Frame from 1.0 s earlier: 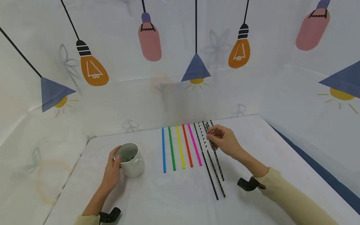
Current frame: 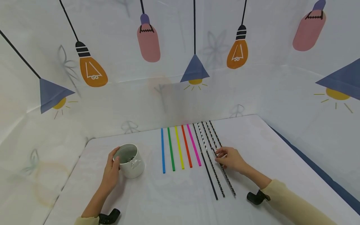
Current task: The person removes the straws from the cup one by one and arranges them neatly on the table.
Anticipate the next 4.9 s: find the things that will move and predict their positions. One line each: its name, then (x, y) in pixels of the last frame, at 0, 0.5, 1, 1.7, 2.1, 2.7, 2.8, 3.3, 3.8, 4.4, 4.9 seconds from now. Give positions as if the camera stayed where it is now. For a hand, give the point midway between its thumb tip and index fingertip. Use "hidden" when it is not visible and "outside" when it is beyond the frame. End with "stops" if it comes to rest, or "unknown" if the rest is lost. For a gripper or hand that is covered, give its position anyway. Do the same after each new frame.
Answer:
black patterned paper straw: hidden hidden hidden hidden hidden hidden hidden hidden hidden (134, 157) (146, 146)
right hand: (217, 159) (218, 161) (217, 161) (216, 161) (216, 161) (204, 155) (196, 154) (155, 159) (132, 160) (129, 161) (148, 147)

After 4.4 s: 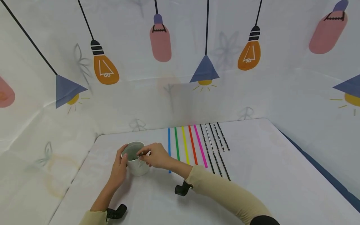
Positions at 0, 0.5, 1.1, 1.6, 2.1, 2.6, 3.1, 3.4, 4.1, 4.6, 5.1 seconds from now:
black patterned paper straw: (142, 155) (155, 145) (203, 142) (228, 151) (237, 159) (236, 170) (239, 177) stops
right hand: (137, 159) (157, 146) (204, 131) (229, 136) (231, 144) (228, 154) (230, 160) stops

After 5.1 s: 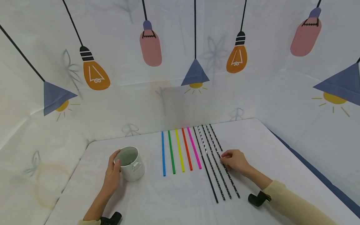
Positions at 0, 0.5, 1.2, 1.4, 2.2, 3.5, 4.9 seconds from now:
black patterned paper straw: hidden hidden hidden hidden (133, 162) (187, 152) (229, 164)
right hand: (223, 160) (192, 146) (137, 160) (129, 165) (125, 166) (181, 146) (223, 152)

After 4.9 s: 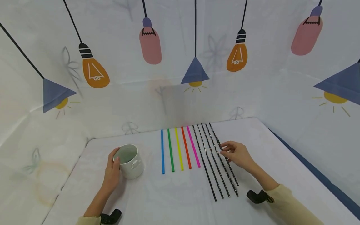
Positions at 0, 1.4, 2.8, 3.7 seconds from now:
black patterned paper straw: (228, 162) (234, 174) stops
right hand: (223, 151) (227, 162) (228, 163) (229, 154)

